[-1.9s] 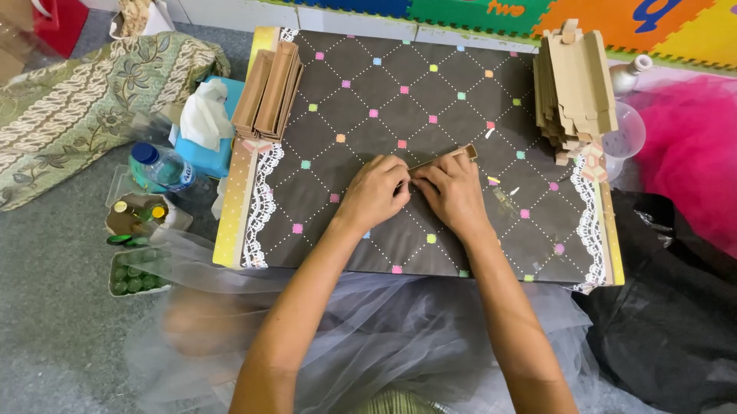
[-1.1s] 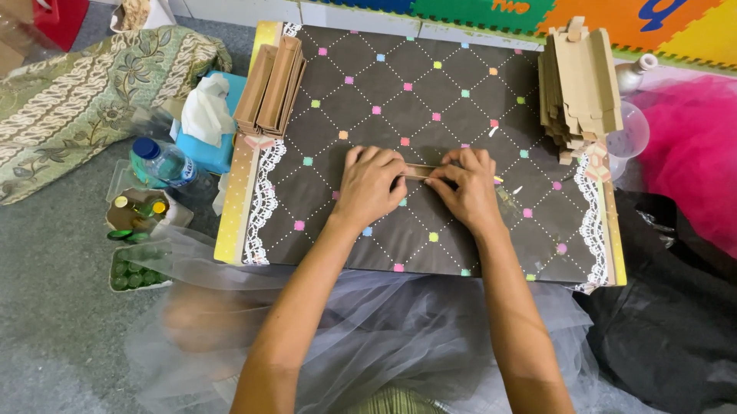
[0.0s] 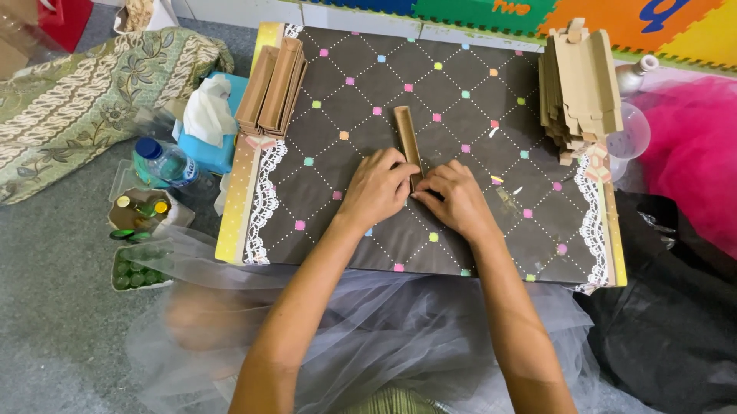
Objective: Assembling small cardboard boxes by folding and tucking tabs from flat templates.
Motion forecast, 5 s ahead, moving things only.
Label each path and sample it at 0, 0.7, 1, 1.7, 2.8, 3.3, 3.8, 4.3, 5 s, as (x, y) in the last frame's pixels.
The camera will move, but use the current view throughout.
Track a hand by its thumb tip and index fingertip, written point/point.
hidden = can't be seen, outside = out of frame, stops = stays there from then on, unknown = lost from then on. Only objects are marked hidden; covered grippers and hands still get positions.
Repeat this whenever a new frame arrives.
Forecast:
narrow folded cardboard box: (409, 145) (431, 173) (417, 171) (395, 166) (446, 168) (427, 176) (419, 176) (412, 172) (386, 165)
left hand: (405, 180)/(413, 174) (408, 185)/(409, 180) (394, 177)/(396, 173) (404, 181)/(409, 180) stops
right hand: (415, 195)/(418, 191) (424, 183)/(426, 179) (434, 183)/(438, 179) (416, 194)/(425, 190) (418, 181)/(421, 176) (419, 184)/(423, 180) (420, 185)/(423, 180) (427, 185)/(432, 180) (423, 190)/(429, 185)

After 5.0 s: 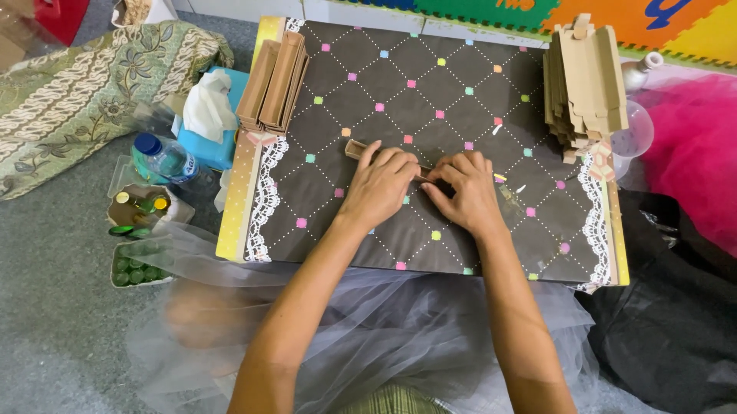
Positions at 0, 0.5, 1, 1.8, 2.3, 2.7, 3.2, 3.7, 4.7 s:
narrow folded cardboard box: (389, 162) (408, 141) (445, 151) (425, 172) (422, 171) (422, 171) (412, 173) (388, 166) (427, 141)
left hand: (410, 177)/(414, 175) (410, 182)/(414, 177) (411, 186)/(408, 181) (406, 183)/(403, 179) (408, 182)/(406, 178) (410, 181)/(407, 179) (411, 182)/(412, 179) (408, 181)/(410, 179) (417, 190)/(410, 178)

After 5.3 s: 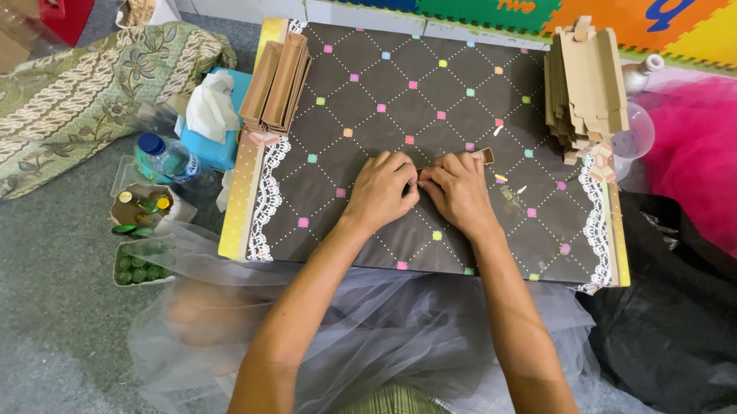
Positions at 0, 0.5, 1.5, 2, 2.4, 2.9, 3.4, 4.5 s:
narrow folded cardboard box: (453, 166) (429, 176) (415, 172) (396, 173) (405, 173) (385, 164) (255, 56) (264, 69)
left hand: (412, 185)/(407, 186) (410, 185)/(407, 183) (412, 183)/(410, 180) (410, 181)/(409, 181) (373, 181)/(374, 179) (350, 189)/(352, 188) (251, 106)/(245, 96) (276, 89)/(269, 80)
right hand: (422, 184)/(423, 178) (424, 185)/(427, 179) (430, 184)/(433, 179) (431, 184)/(435, 180) (432, 180)/(433, 177) (426, 185)/(436, 153) (424, 185)/(433, 165) (427, 182)/(434, 170)

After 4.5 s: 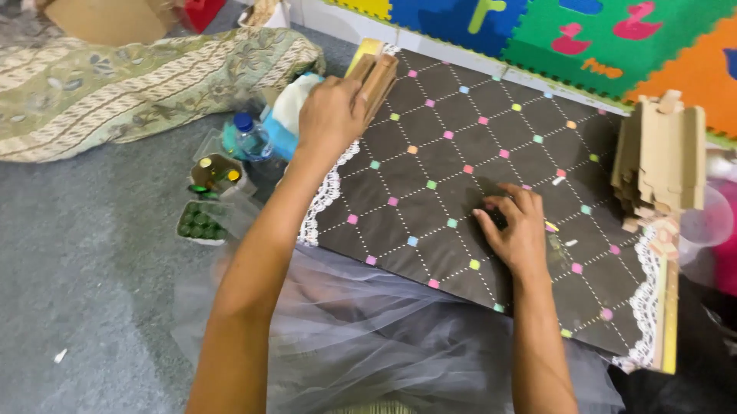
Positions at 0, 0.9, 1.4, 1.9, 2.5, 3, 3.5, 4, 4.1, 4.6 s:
cardboard box template with tabs: (671, 154) (587, 125) (618, 128) (662, 128) (491, 192) (487, 198) (478, 198) (476, 201) (477, 201) (480, 195)
left hand: (362, 97)/(358, 89) (535, 192)/(553, 168) (554, 201)/(583, 172) (560, 164)/(592, 141) (474, 227)/(481, 211) (454, 217)/(445, 185) (433, 207)/(433, 200) (437, 207)/(423, 201) (439, 209)/(432, 195) (465, 214)/(469, 208)
right hand: (476, 211)/(485, 202) (551, 139)/(569, 137) (593, 148)/(598, 151) (650, 164)/(657, 163) (485, 228)/(491, 216) (485, 233)/(492, 223) (476, 222)/(481, 223) (477, 219)/(482, 216) stops

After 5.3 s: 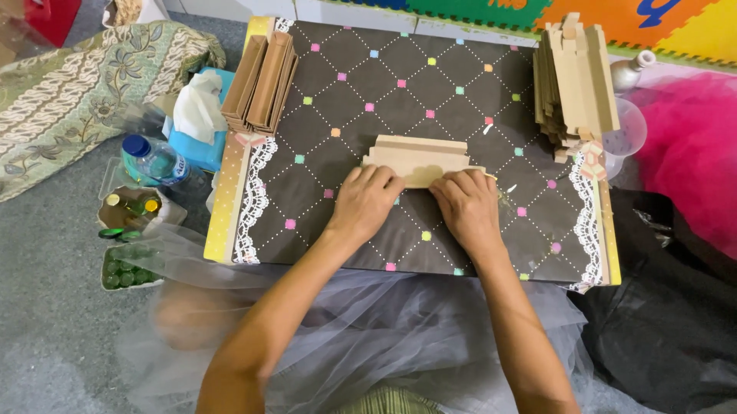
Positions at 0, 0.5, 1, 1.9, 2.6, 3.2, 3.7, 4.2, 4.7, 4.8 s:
left hand: (394, 183)/(393, 188) (394, 188)/(390, 194) (399, 182)/(400, 187) (425, 222)/(415, 192) (420, 222)/(417, 188) (415, 221)/(409, 187) (415, 225)/(401, 189) (406, 220)/(395, 188) (415, 222)/(406, 188) (411, 225)/(402, 189)
right hand: (433, 191)/(435, 186) (434, 193)/(434, 190) (445, 185)/(444, 181) (433, 198)/(442, 185) (427, 217)/(425, 189) (422, 214)/(435, 185) (424, 214)/(423, 187) (426, 206)/(425, 188) (418, 210)/(419, 188) (420, 210)/(423, 187)

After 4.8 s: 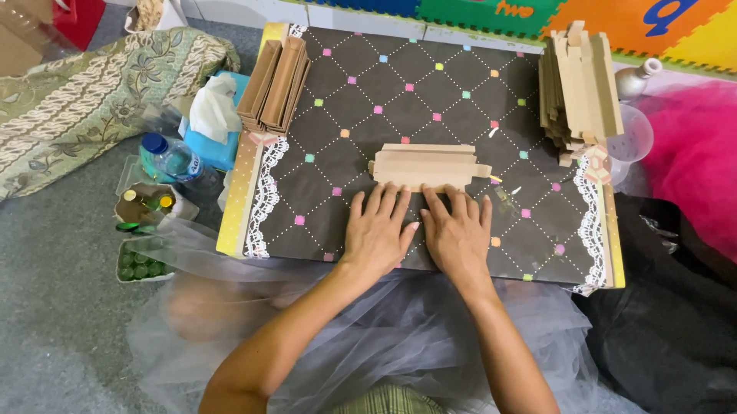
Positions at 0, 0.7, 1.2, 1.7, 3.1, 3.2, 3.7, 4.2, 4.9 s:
left hand: (416, 225)/(407, 190) (400, 193)/(399, 192) (397, 180)/(395, 179) (415, 194)/(417, 184) (397, 176)/(394, 176) (398, 174)/(396, 173) (413, 183)/(414, 178) (405, 203)/(397, 173) (393, 181)/(397, 166)
right hand: (424, 211)/(427, 189) (437, 197)/(440, 193) (441, 188)/(442, 186) (425, 202)/(423, 183) (443, 183)/(449, 176) (442, 181)/(446, 172) (433, 181)/(427, 176) (430, 200)/(440, 175) (444, 193)/(449, 167)

